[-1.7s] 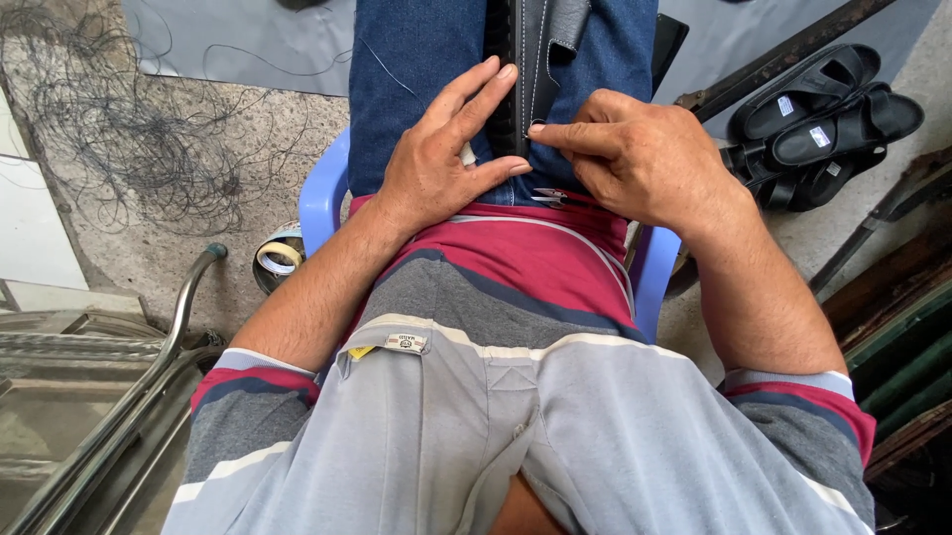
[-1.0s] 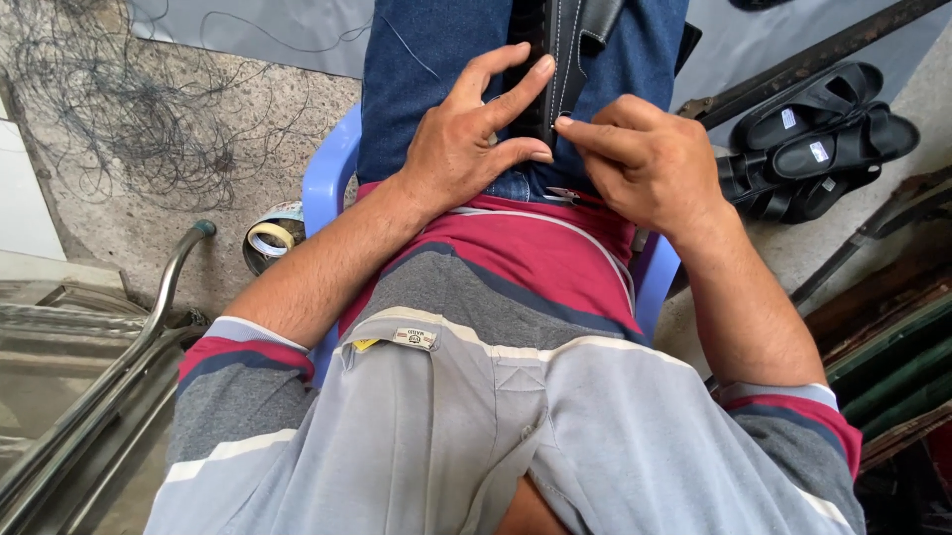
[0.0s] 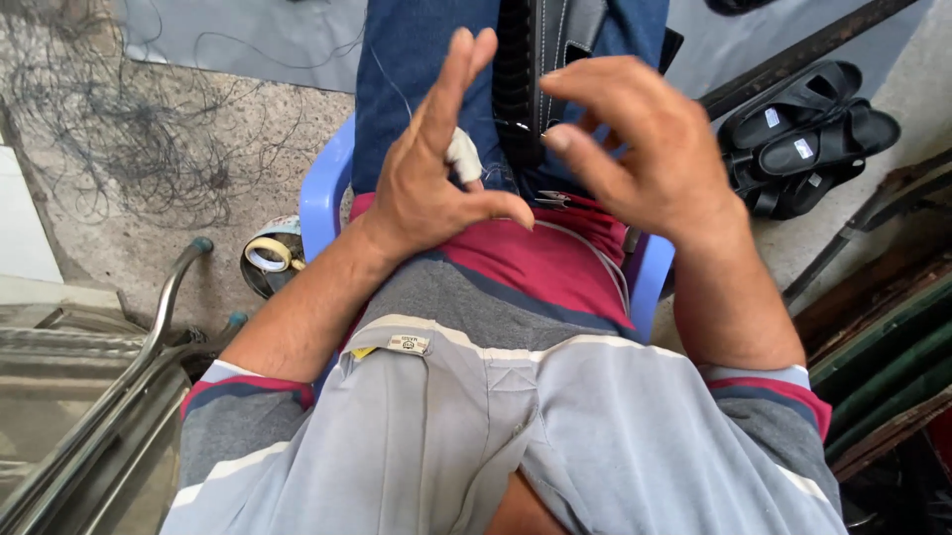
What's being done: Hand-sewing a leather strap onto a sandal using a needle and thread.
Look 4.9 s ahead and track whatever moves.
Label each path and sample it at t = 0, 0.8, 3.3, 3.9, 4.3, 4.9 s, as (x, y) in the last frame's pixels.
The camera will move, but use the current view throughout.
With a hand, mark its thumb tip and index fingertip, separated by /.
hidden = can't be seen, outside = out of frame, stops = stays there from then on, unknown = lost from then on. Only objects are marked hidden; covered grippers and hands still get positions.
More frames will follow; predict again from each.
black leather sandal with white stitching: (538, 67) (548, 60) (544, 24) (544, 4) (534, 30) (547, 70)
sewing awl with metal needle: (573, 140) (575, 155) hidden hidden hidden (574, 176)
thin white sewing thread: (399, 95) (523, 159) hidden hidden (401, 145) (538, 158)
left hand: (529, 228)/(457, 45) (507, 183)/(519, 182) (544, 161)/(505, 55) (539, 162)/(502, 57) (534, 165)/(511, 51) (535, 177)/(527, 74)
right hand: (548, 133)/(548, 90) (564, 124)/(564, 131) unknown

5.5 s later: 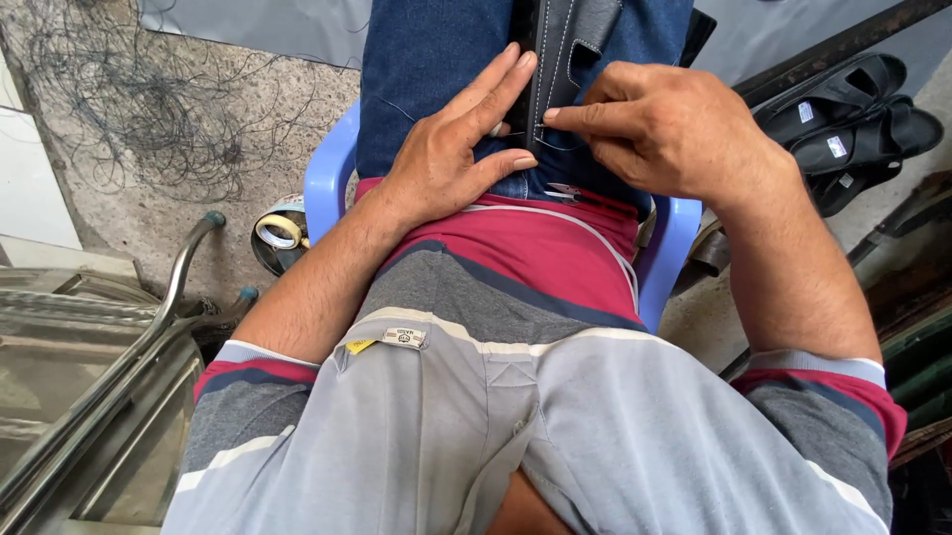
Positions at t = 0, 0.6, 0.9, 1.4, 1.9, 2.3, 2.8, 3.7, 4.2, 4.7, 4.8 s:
sewing awl with metal needle: (565, 128) (561, 131) (562, 136) (561, 131) (558, 127) (555, 130) (558, 130) (648, 133) (597, 124) (589, 149) (588, 153)
thin white sewing thread: (509, 135) (399, 113) (399, 113) (399, 113) (513, 136) (491, 161) (516, 132) (612, 110) (553, 141) (556, 133) (577, 140)
left hand: (528, 163)/(527, 66) (529, 160)/(526, 65) (536, 159)/(534, 66) (540, 160)/(541, 63) (482, 146)/(486, 135) (508, 174)/(534, 173) (495, 153)/(538, 90) (571, 132)/(579, 122) (528, 169)/(532, 159) (522, 176)/(532, 170) (521, 178)/(534, 169)
right hand: (591, 133)/(547, 114) (591, 136)/(544, 116) (579, 152)/(554, 118) (576, 127)/(552, 119) (569, 130)/(558, 117) (565, 132)/(547, 117) (574, 138)/(548, 115) (652, 151)/(645, 74) (578, 116)/(587, 119) outside (918, 64)/(895, 74)

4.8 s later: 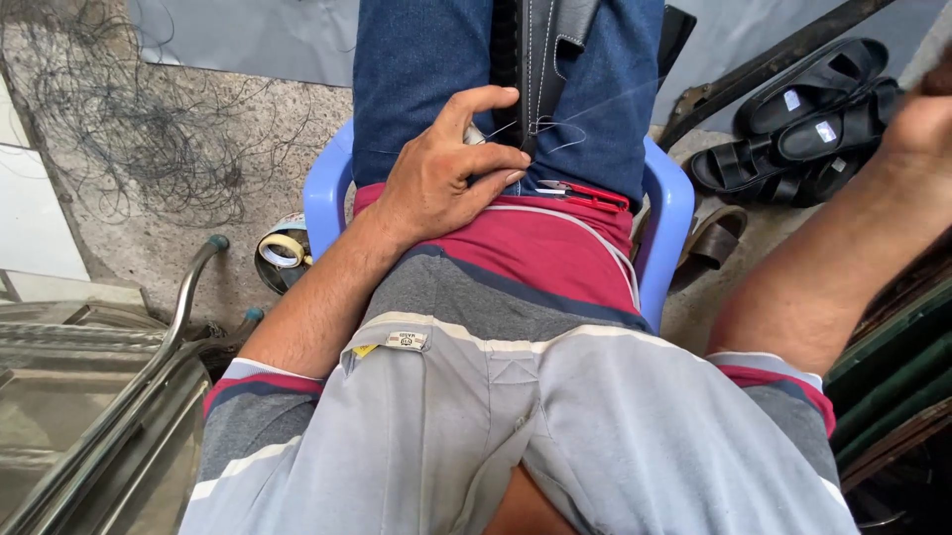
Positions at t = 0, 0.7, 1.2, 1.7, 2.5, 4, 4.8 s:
sewing awl with metal needle: (577, 142) (570, 173) (570, 98) (564, 178) (566, 91) (573, 91) (565, 116)
thin white sewing thread: (565, 128) (549, 130) (547, 161) (550, 129) (521, 140) (525, 116) (496, 123)
left hand: (514, 171)/(525, 161) (523, 167)/(530, 161) (519, 166)/(529, 162) (518, 166)/(527, 159) (486, 148)/(499, 95) (483, 124)/(495, 87) (467, 113)/(472, 51)
right hand: (887, 33)/(866, 44) (555, 177)/(563, 170) (539, 98)/(546, 92) (549, 176)/(536, 164) (535, 87)/(530, 76) (541, 87)/(545, 79) (601, 127)/(556, 105)

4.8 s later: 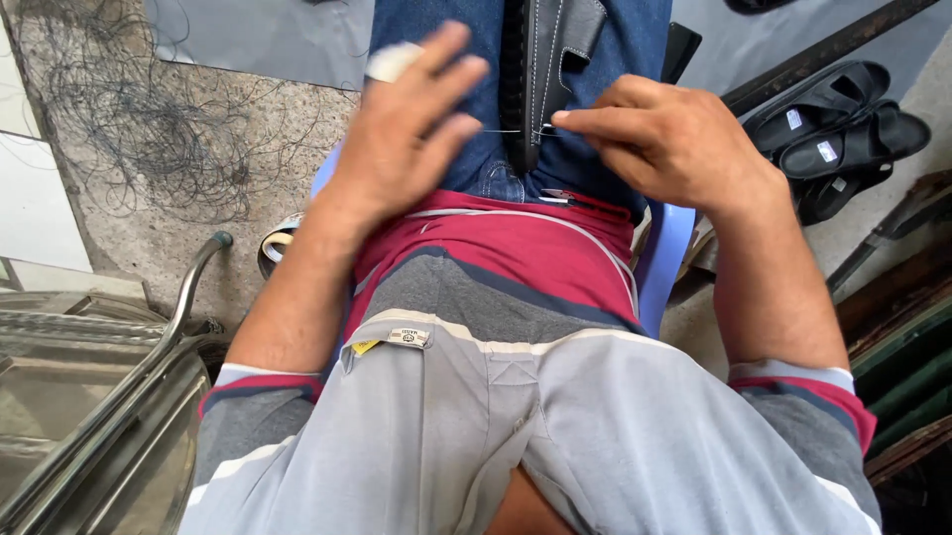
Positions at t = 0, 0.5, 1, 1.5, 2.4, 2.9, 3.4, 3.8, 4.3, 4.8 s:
black leather sandal with white stitching: (544, 67) (547, 65) (555, 63) (557, 61) (550, 63) (550, 55) (558, 49) (555, 51) (550, 48) (546, 42)
sewing awl with metal needle: (568, 128) (562, 124) (564, 124) (561, 124) (550, 121) (649, 73) (641, 119) (576, 134) (578, 117) (581, 97)
thin white sewing thread: (501, 132) (504, 133) (387, 117) (387, 117) (510, 112) (593, 132) (581, 107) (543, 136) (595, 105) (544, 98)
left hand: (473, 121)/(480, 63) (520, 151)/(522, 61) (537, 154)/(540, 63) (543, 152)/(544, 62) (499, 125)/(495, 92) (517, 134)/(549, 78) (560, 127)/(561, 109) (527, 158)/(532, 151) (499, 143)/(510, 86) (472, 223)/(503, 238)
right hand: (603, 139)/(560, 116) (592, 129)/(546, 108) (587, 128)/(552, 109) (568, 121)/(555, 112) (564, 129)/(543, 110) (671, 83)/(639, 44) (593, 140)/(590, 68) (557, 145)/(566, 136) outside (553, 94)/(548, 82)

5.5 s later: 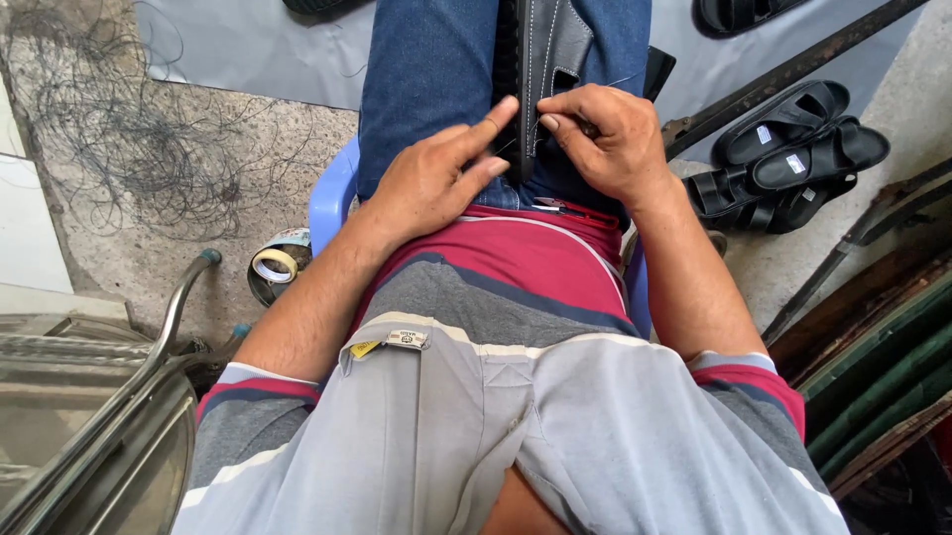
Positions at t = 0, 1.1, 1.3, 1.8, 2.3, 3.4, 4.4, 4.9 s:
black leather sandal with white stitching: (541, 71) (529, 61) (541, 87) (539, 102) (541, 100) (544, 105) (545, 95) (539, 98)
sewing awl with metal needle: (577, 122) (575, 178) (592, 181) (571, 166) (553, 163) (553, 167) (547, 164) (543, 161)
thin white sewing thread: (613, 83) hidden hidden (494, 171) (380, 155) (380, 155) (380, 155) (500, 173)
left hand: (500, 166)/(511, 100) (517, 216)/(508, 122) (519, 222)/(525, 146) (452, 161)/(432, 91) (528, 198)/(518, 95) (528, 194)/(522, 97) (535, 194)/(517, 97) (480, 192)/(489, 188)
right hand: (546, 117)/(545, 109) (545, 172)/(548, 172) (580, 185)/(577, 177) (601, 181)/(560, 153) (588, 165)/(541, 150) (583, 175)/(544, 152) (554, 159)/(542, 155) (556, 163)/(530, 148)

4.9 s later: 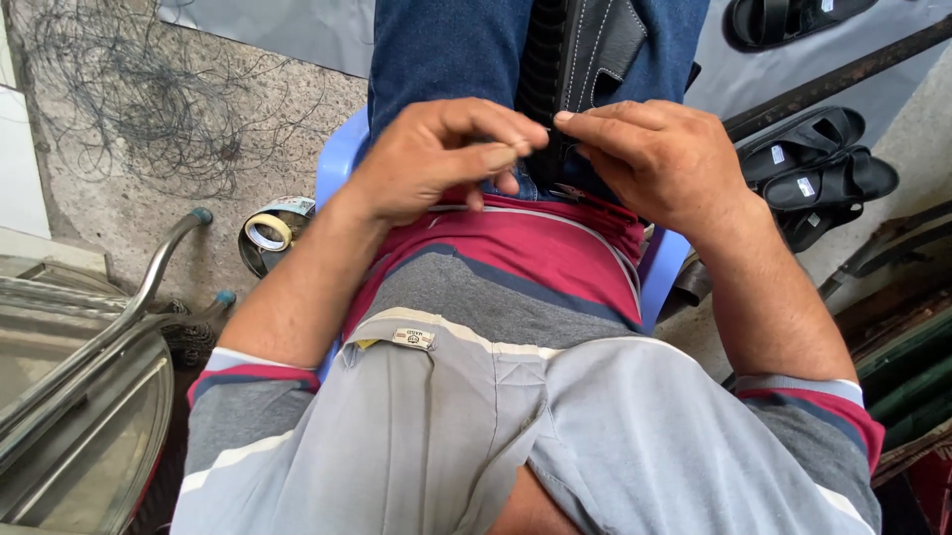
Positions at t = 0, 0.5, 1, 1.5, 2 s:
sewing awl with metal needle: (574, 134) (574, 134) (669, 115) (629, 160) hidden
thin white sewing thread: (533, 137) (536, 138) (606, 147) (589, 147) (605, 129)
left hand: (510, 153)/(520, 149) (516, 149)/(569, 70) (577, 174)/(584, 77) (568, 153)/(568, 148) (532, 178)/(538, 177)
right hand: (587, 139)/(563, 117) (597, 147)/(569, 112) (698, 130)/(661, 86) (598, 171)/(613, 189) outside

